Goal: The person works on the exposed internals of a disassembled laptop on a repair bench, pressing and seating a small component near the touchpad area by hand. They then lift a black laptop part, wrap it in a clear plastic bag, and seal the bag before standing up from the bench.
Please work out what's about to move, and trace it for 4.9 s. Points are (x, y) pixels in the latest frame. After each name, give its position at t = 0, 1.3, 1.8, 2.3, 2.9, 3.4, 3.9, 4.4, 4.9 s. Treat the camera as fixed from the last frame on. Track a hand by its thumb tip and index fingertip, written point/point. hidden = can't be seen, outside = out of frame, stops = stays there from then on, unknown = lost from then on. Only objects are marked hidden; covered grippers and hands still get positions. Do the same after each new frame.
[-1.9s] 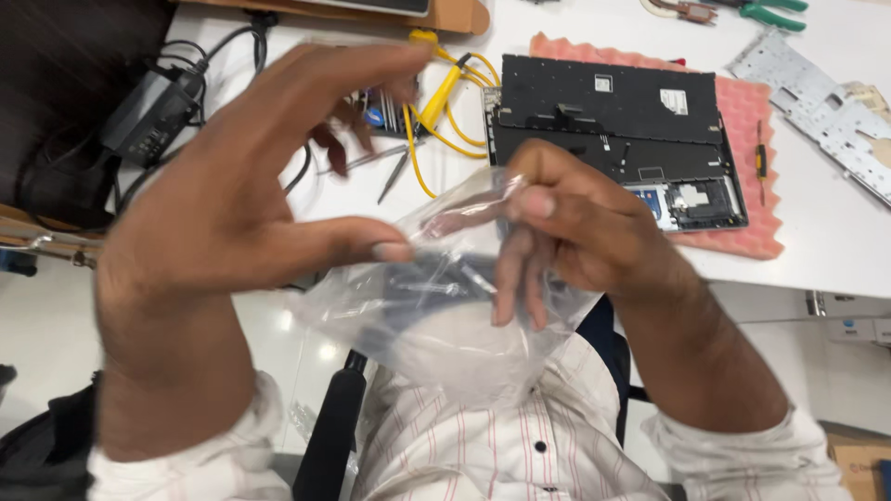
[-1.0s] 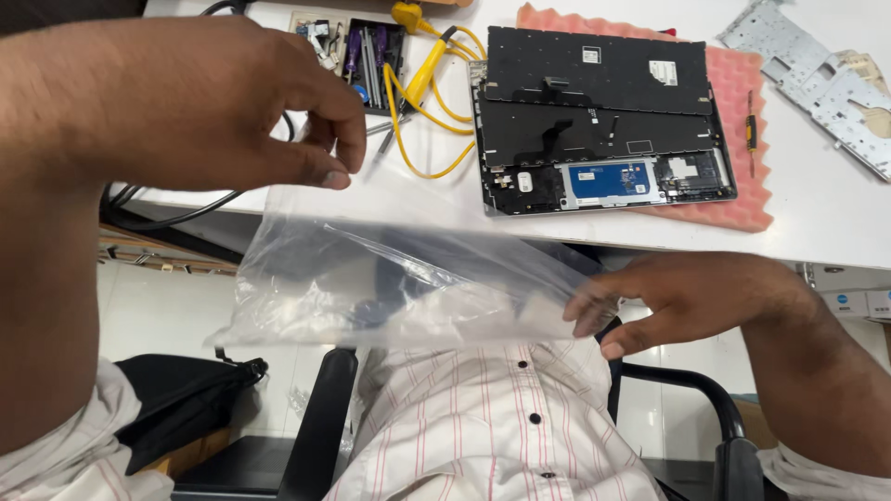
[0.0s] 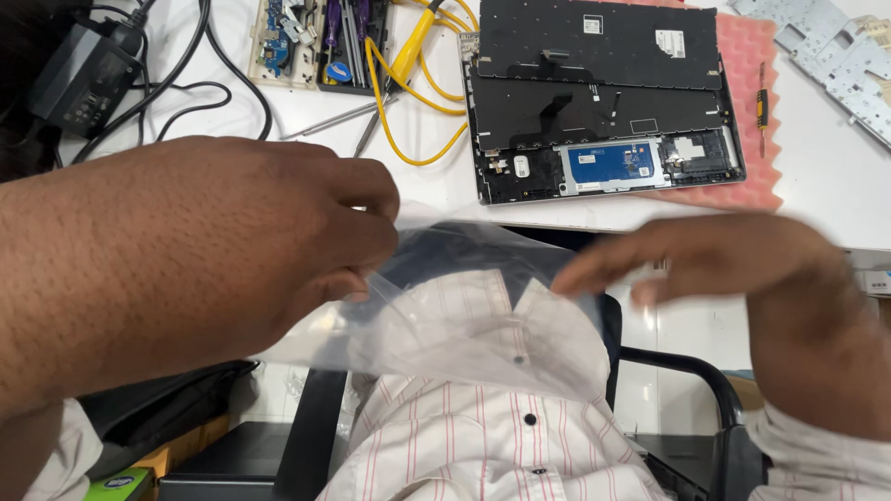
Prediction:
clear plastic bag: (452, 306) (309, 235) (384, 205) (441, 182) (588, 149) (725, 118) (577, 173) (535, 191) (668, 123)
black laptop keyboard: (599, 42) (695, 74) (539, 112) (418, 192) (526, 143) (670, 78) (502, 169) (489, 191) (626, 129)
left hand: (354, 300)/(353, 265) (386, 133)/(362, 52) unknown
right hand: (634, 308)/(561, 285) (760, 105)/(735, 91) (523, 219)/(531, 189) (468, 258)/(462, 214) (523, 223)/(515, 162) (575, 187)/(583, 101) (757, 187)/(851, 110) (802, 123)/(806, 105) outside

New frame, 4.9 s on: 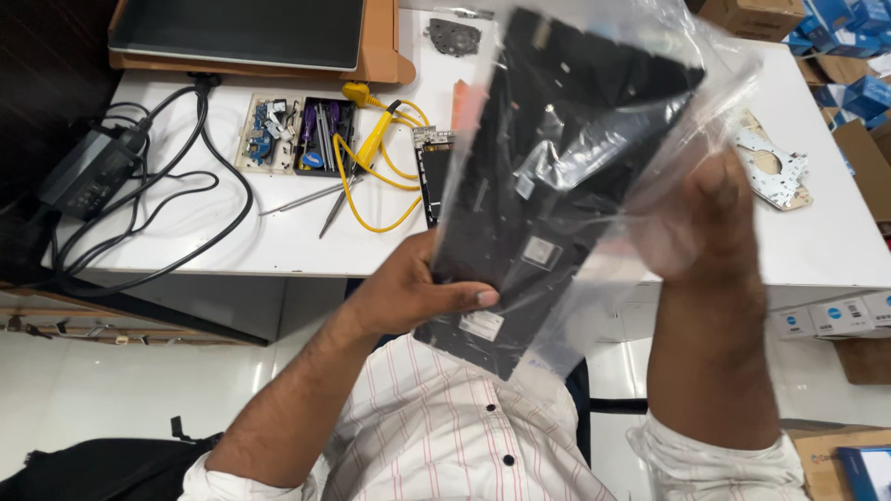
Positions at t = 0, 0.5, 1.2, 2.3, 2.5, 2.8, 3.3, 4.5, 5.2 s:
clear plastic bag: (578, 188) (571, 203) (492, 271) (435, 307) (433, 319) (457, 333) (432, 338) (455, 336) (431, 319)
black laptop keyboard: (550, 195) (543, 255) (448, 320) (430, 327) (429, 322) (426, 347) (401, 356) (434, 338) (412, 326)
left hand: (486, 299)/(495, 256) (544, 312)/(551, 259) (381, 224)/(438, 228) (362, 293)/(382, 280) (387, 330)/(381, 271) (396, 361)/(425, 301) (365, 349)/(402, 299) (419, 328)/(434, 267) (371, 297)/(390, 276)
right hand: (712, 166)/(642, 90) (631, 137)/(624, 121) (677, 207)/(637, 171) (567, 267)/(569, 233) (560, 290)/(560, 256) (552, 316)/(554, 283) (552, 307)/(559, 273) (480, 338)/(479, 291) (486, 317)/(464, 274)

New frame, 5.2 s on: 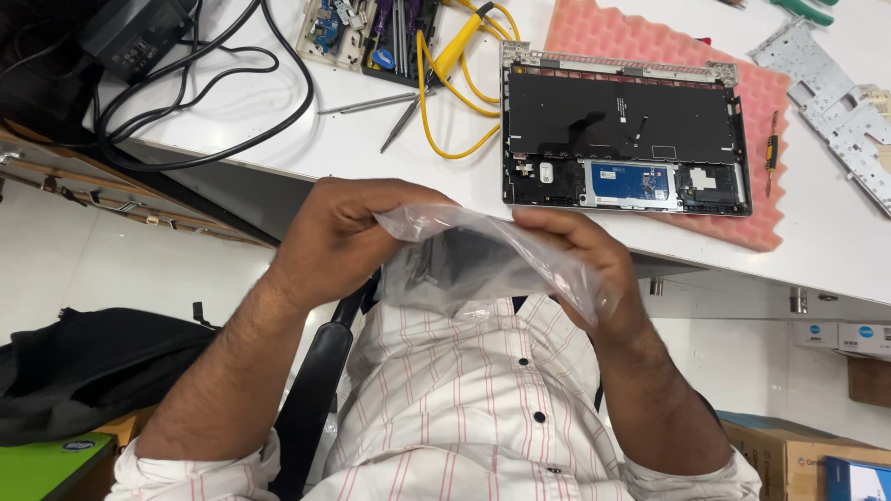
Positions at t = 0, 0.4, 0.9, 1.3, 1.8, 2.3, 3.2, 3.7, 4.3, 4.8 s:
clear plastic bag: (480, 262) (477, 266) (470, 267) (495, 291) (419, 186) (475, 244) (484, 314) (470, 312) (480, 289) (488, 282)
black laptop keyboard: (459, 264) (450, 263) (452, 261) (478, 280) (452, 207) (467, 259) (484, 314) (470, 312) (480, 291) (495, 283)
left hand: (423, 227)/(447, 208) (406, 238)/(444, 225) (393, 276)/(413, 249) (466, 283)/(468, 251) (327, 128)/(321, 123) (353, 200)/(360, 182) (323, 280)/(368, 256) (311, 279)/(337, 250) (314, 227)/(340, 181) (346, 259)/(366, 195)
right hand: (540, 271)/(522, 221) (537, 270)/(518, 244) (565, 272)/(529, 268) (545, 282)/(526, 278) (699, 277)/(625, 218) (634, 254)/(618, 246) (670, 303)/(663, 297) (697, 330)/(678, 326) (677, 341)/(670, 278) (687, 316)/(691, 290)

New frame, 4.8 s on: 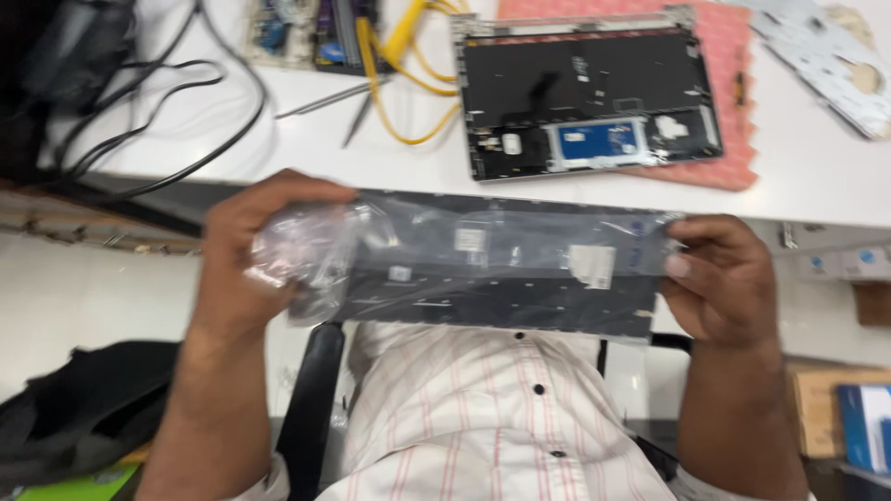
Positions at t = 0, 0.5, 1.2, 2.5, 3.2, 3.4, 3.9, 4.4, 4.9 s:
clear plastic bag: (473, 262) (431, 266) (423, 269) (427, 258) (426, 258) (428, 263) (438, 268) (566, 222) (604, 237)
black laptop keyboard: (480, 262) (432, 263) (424, 266) (428, 254) (426, 257) (428, 262) (443, 272) (562, 230) (599, 244)
left hand: (325, 260)/(336, 193) (258, 281)/(269, 225) (244, 262)/(248, 228) (261, 266)/(243, 242) (262, 274)/(244, 246) (274, 275)/(259, 242) (378, 224)/(430, 190) (558, 178)/(615, 75) (579, 196)/(611, 100)
right hand: (677, 266)/(678, 240) (707, 267)/(671, 250) (667, 268)/(644, 264) (664, 255)/(653, 231) (654, 263)/(641, 246) (649, 269)/(636, 272) (592, 247)/(614, 169) (610, 202)/(597, 180) (699, 207)/(721, 140)

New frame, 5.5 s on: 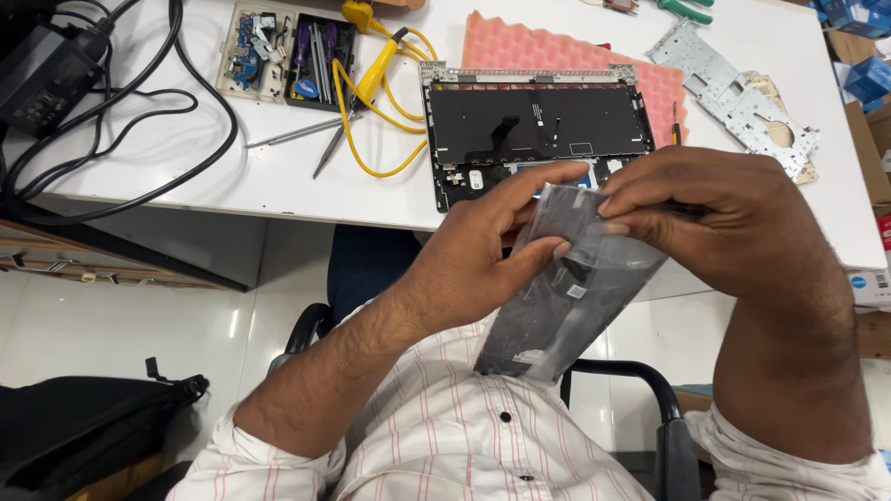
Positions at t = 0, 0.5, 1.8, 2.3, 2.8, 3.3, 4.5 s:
clear plastic bag: (571, 278) (573, 283) (576, 266) (581, 265) (586, 277) (583, 261) (536, 207)
black laptop keyboard: (568, 285) (573, 290) (565, 275) (551, 271) (546, 283) (569, 268) (523, 193)
left hand: (560, 249)/(576, 167) (573, 258)/(588, 161) (548, 239)/(559, 147) (526, 232)/(531, 140) (523, 257)/(541, 142) (626, 336)/(598, 224) (581, 302)/(600, 272)
right hand: (617, 232)/(613, 210) (614, 224)/(650, 184) (747, 251)/(739, 243) (785, 279)/(790, 276) (778, 281)/(777, 279) (678, 241)/(664, 214) (683, 208)/(681, 199)

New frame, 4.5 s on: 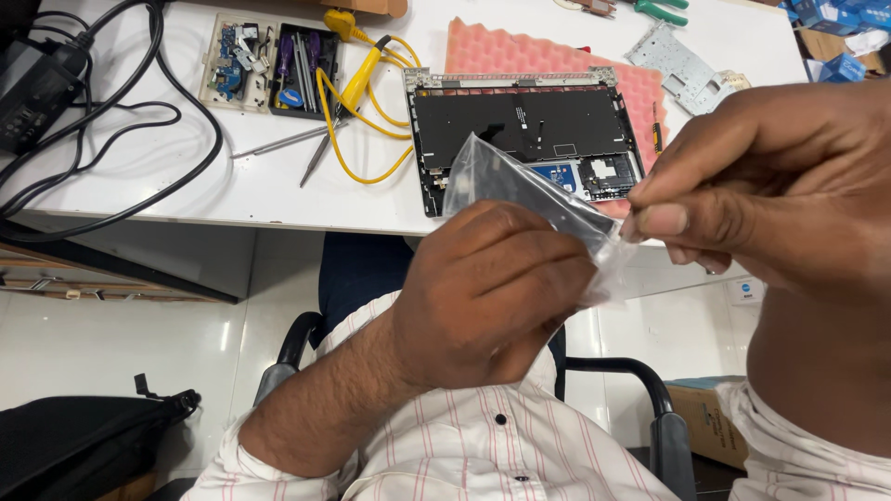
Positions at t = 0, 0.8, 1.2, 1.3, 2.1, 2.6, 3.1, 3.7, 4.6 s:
clear plastic bag: (522, 209) (488, 225) (486, 232) (486, 240) (444, 284) (464, 253) (443, 255) (432, 255) (439, 260)
black laptop keyboard: (508, 195) (481, 212) (479, 214) (479, 234) (430, 291) (446, 267) (425, 267) (419, 265) (431, 268)
thin clear plastic strip: hidden hidden hidden (634, 203) hidden hidden (537, 279) (529, 286) (516, 297)
left hand: (569, 300)/(586, 271) (575, 283)/(596, 261) (587, 280)/(599, 308) (600, 319)/(611, 348) (593, 175)/(591, 160) (475, 206)/(489, 140) (460, 221)/(459, 154) (445, 223)/(449, 150) (459, 210)/(451, 194)
right hand: (664, 205)/(662, 197) (652, 276)/(654, 264) (654, 219)/(645, 238) (673, 130)/(671, 165) (570, 340)/(503, 269) (586, 285)/(503, 256) (566, 284)/(557, 207) (707, 173)/(646, 126) (547, 294)/(509, 214)

